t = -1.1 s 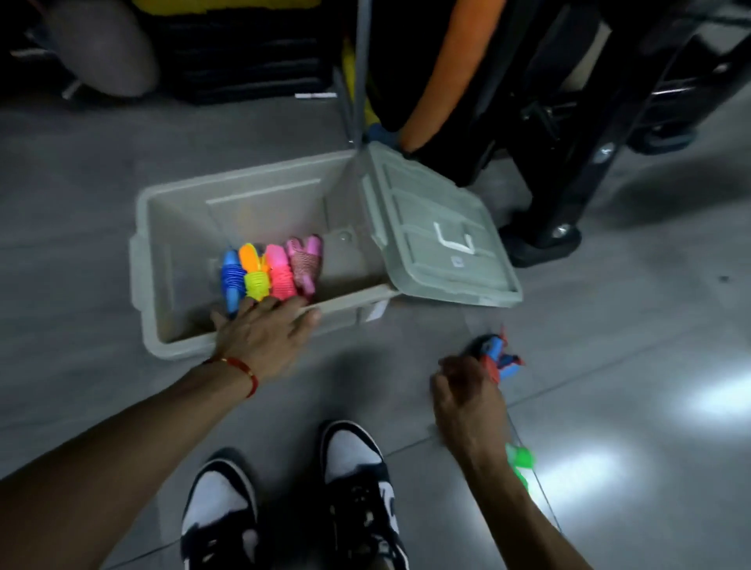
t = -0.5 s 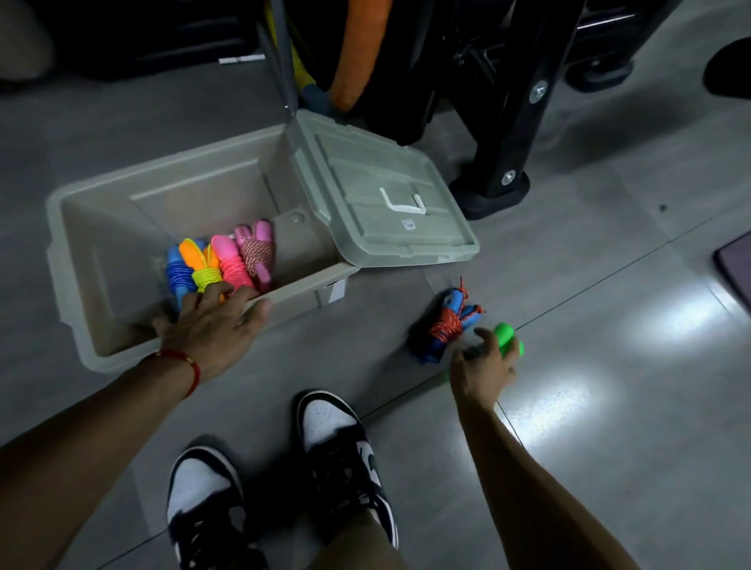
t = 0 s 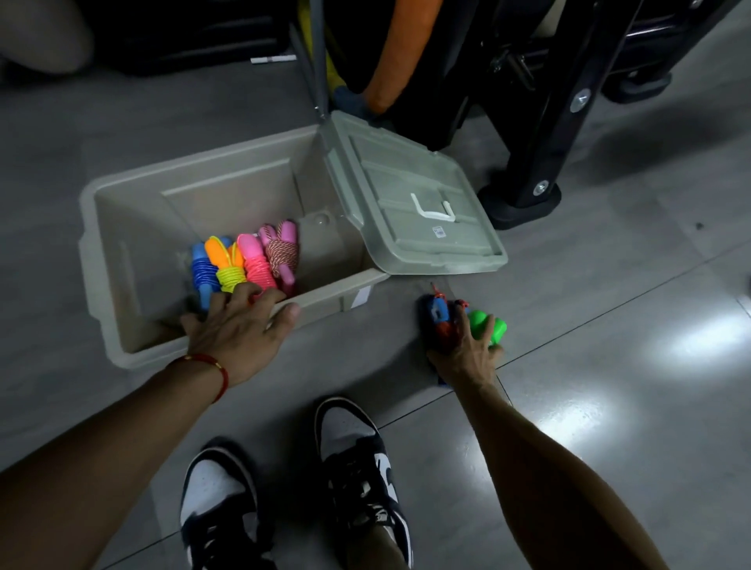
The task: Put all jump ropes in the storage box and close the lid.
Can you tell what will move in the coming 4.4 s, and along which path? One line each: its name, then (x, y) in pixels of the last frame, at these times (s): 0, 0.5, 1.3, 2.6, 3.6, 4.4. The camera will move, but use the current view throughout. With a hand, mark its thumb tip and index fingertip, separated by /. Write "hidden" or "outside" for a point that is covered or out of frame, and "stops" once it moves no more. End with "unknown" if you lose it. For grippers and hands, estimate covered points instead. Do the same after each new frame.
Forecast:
red jump rope with blue handles: (444, 330) (346, 364) (256, 233) hidden hidden hidden
green-handled jump rope: (485, 330) (368, 309) hidden hidden hidden hidden
pale green box lid with white handle: (417, 199) (417, 199) (417, 199) (252, 233) (247, 229) (231, 186)
left hand: (292, 305)/(282, 302) (239, 293)/(232, 298) (214, 298)/(209, 296) (64, 235)/(60, 240) (82, 235)/(68, 274) (44, 187)/(43, 202)
right hand: (428, 353)/(455, 308) (368, 396)/(356, 295) (267, 227)/(278, 208) (171, 267)/(156, 231) (340, 159)/(372, 181) (331, 134)/(342, 141)

